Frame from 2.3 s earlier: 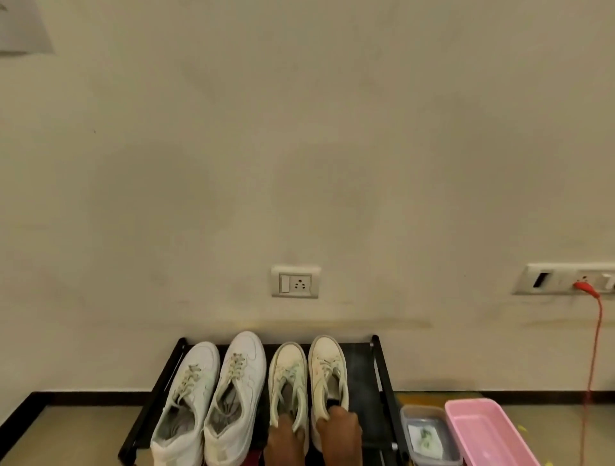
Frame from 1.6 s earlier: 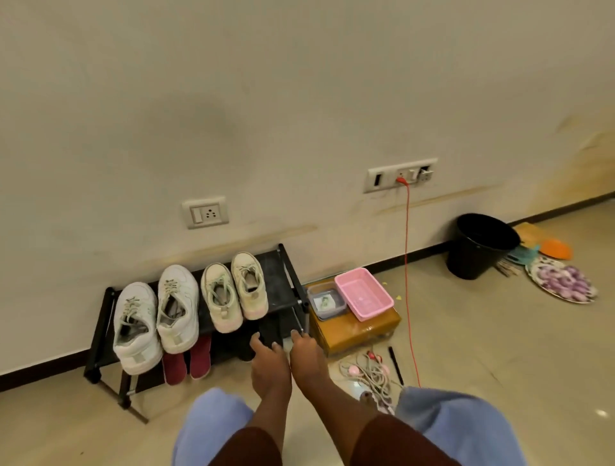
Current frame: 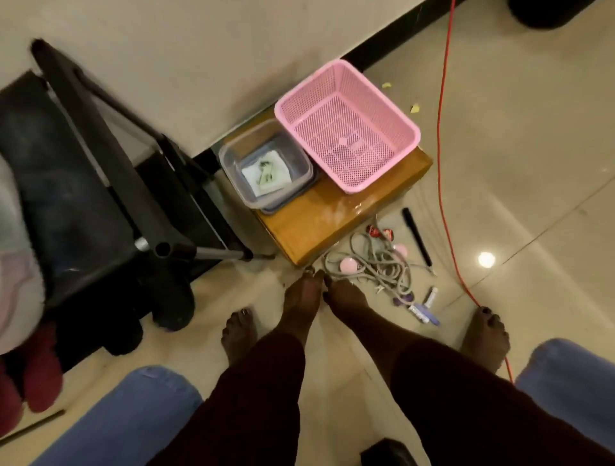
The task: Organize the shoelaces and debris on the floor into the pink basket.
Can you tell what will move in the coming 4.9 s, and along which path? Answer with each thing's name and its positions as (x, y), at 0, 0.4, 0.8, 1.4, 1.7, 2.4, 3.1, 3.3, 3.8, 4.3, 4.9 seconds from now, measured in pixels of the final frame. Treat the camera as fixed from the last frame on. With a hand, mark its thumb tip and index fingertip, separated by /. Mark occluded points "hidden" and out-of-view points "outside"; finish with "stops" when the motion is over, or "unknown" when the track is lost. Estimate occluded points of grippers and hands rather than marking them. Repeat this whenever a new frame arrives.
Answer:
grey shoelace: (357, 265) (346, 267) (334, 294) (459, 386) hidden hidden hidden hidden hidden outside outside
left hand: (321, 285)/(316, 284) (309, 290)/(315, 288) (303, 301)/(308, 296) outside unknown
right hand: (325, 289)/(325, 274) (329, 295)/(328, 292) (359, 299)/(360, 293) unknown

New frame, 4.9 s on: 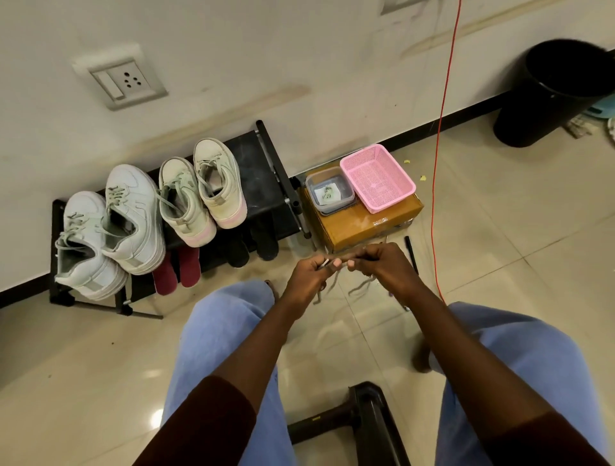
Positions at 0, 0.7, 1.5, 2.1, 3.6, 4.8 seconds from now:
grey shoelace: (338, 273) (342, 256) (339, 243) (340, 264) (346, 249) (348, 249)
left hand: (339, 262)/(340, 270) (326, 256)/(326, 248) (317, 243)/(321, 250) (343, 248)/(349, 250) (327, 253)/(328, 252) (309, 259)/(308, 262)
right hand: (349, 264)/(344, 260) (361, 253)/(356, 248) (366, 242)/(361, 236) (350, 244)/(344, 240) (372, 244)/(368, 243) (393, 235)/(387, 234)

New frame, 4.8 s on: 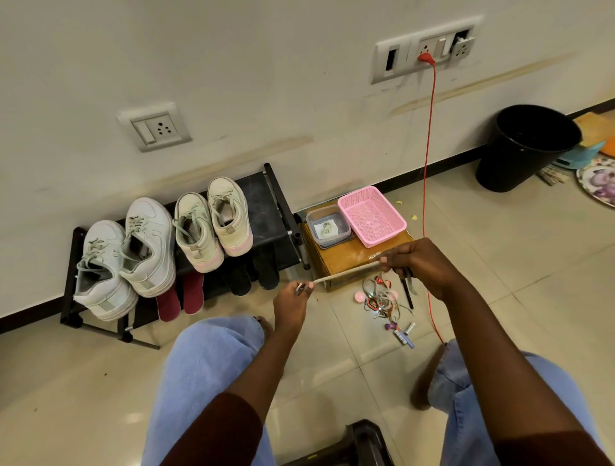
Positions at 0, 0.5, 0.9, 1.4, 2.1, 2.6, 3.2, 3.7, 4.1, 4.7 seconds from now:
grey shoelace: (344, 274) (333, 278) (325, 293) (333, 318) (336, 293) (337, 310) (325, 285) (346, 300) (333, 283) (344, 302)
left hand: (309, 283)/(308, 287) (305, 288)/(299, 283) (314, 272)/(324, 269) (324, 273)/(326, 265) (332, 278)/(335, 268) (322, 265)/(328, 263) (275, 258)/(278, 246) (336, 282)/(335, 295) (302, 273)/(302, 280) (331, 286)/(333, 295)
right hand: (384, 260)/(378, 259) (403, 235)/(378, 228) (346, 270)/(346, 275) (335, 270)/(333, 265) (335, 277)/(339, 276) (330, 280)/(327, 280) (348, 294)/(340, 291) (338, 285)/(334, 282) (353, 286)/(350, 292) (334, 284)/(331, 281)

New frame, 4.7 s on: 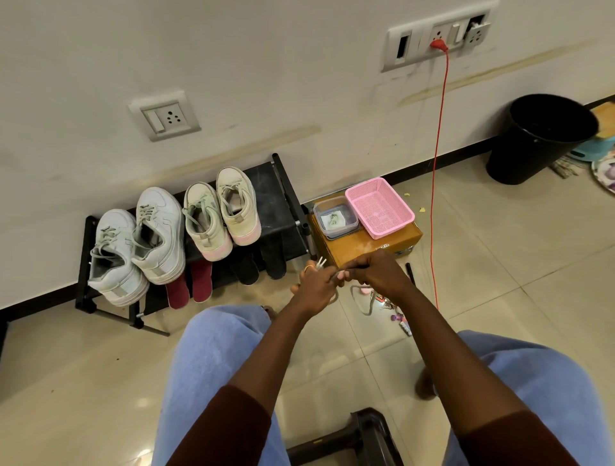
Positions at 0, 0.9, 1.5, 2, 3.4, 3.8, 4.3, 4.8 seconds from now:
grey shoelace: (352, 291) (336, 284) (332, 268) (333, 282) (333, 309) (334, 291) (337, 301) (331, 290)
left hand: (339, 275)/(341, 284) (343, 273)/(345, 288) (312, 267)/(316, 277) (342, 272)/(347, 288) (310, 259)/(324, 262) (320, 261)/(336, 260) (318, 250)/(331, 251) (292, 247)/(303, 249)
right hand: (342, 273)/(340, 270) (342, 274)/(339, 271) (361, 267)/(355, 263) (343, 275)/(339, 271) (339, 271)/(330, 267) (329, 262)/(327, 252) (328, 262)/(326, 258) (326, 289)/(329, 302)

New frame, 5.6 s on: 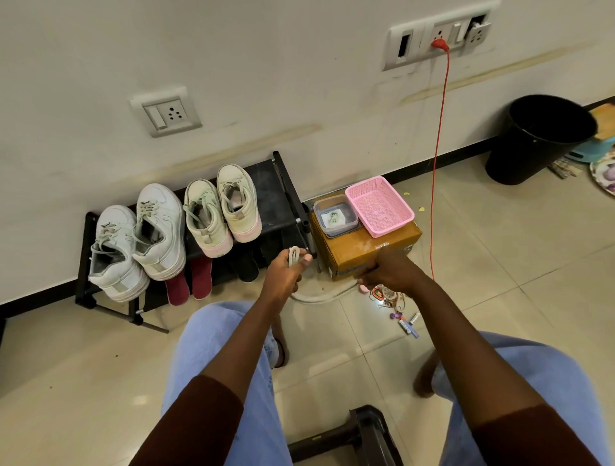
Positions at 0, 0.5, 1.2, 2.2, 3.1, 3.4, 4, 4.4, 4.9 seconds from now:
grey shoelace: (319, 297) (331, 299) (348, 272) (369, 218) stops
grey shoelace: (389, 297) (389, 297) (389, 297) (389, 297) (386, 290) (389, 299) (387, 299) (386, 294) (397, 261)
left hand: (306, 255)/(307, 256) (324, 270)/(336, 271) (348, 239)/(353, 247) (372, 214)/(365, 206) (387, 250)/(385, 252) (380, 278)/(383, 278) (385, 283)/(387, 281) (380, 273)/(381, 276) (376, 225)/(386, 228)
right hand: (360, 280)/(355, 278) (333, 280)/(327, 276) (345, 252)/(339, 255) (368, 224)/(372, 223) (405, 271)/(400, 271) (410, 300)/(407, 300) (405, 288)/(404, 289) (403, 275)/(402, 273) (412, 244)/(409, 244)

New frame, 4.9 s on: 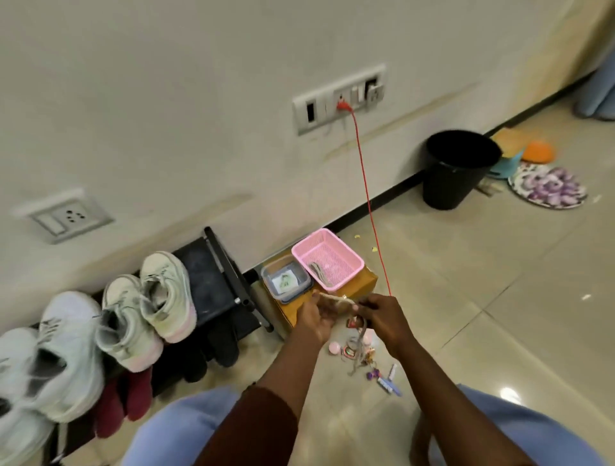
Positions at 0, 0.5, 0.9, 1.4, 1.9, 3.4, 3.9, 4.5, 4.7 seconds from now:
grey shoelace: (356, 317) (342, 298) (336, 302) (333, 320) (324, 339) (318, 345) (311, 339) stops
left hand: (317, 291)/(327, 294) (233, 279)/(240, 267) (217, 288)/(223, 286) (233, 340)/(236, 346) (235, 327)/(236, 326) (301, 347)/(300, 353) (263, 342)/(260, 336) (283, 344)/(285, 354) (265, 349)/(266, 356)
right hand: (356, 308)/(352, 310) (376, 331)/(367, 332) (370, 329)/(357, 321) (357, 333)/(357, 329) (343, 339)/(341, 336) (312, 350)/(307, 345) (332, 337)/(324, 333) (311, 346)/(305, 340) (331, 342)/(323, 336)

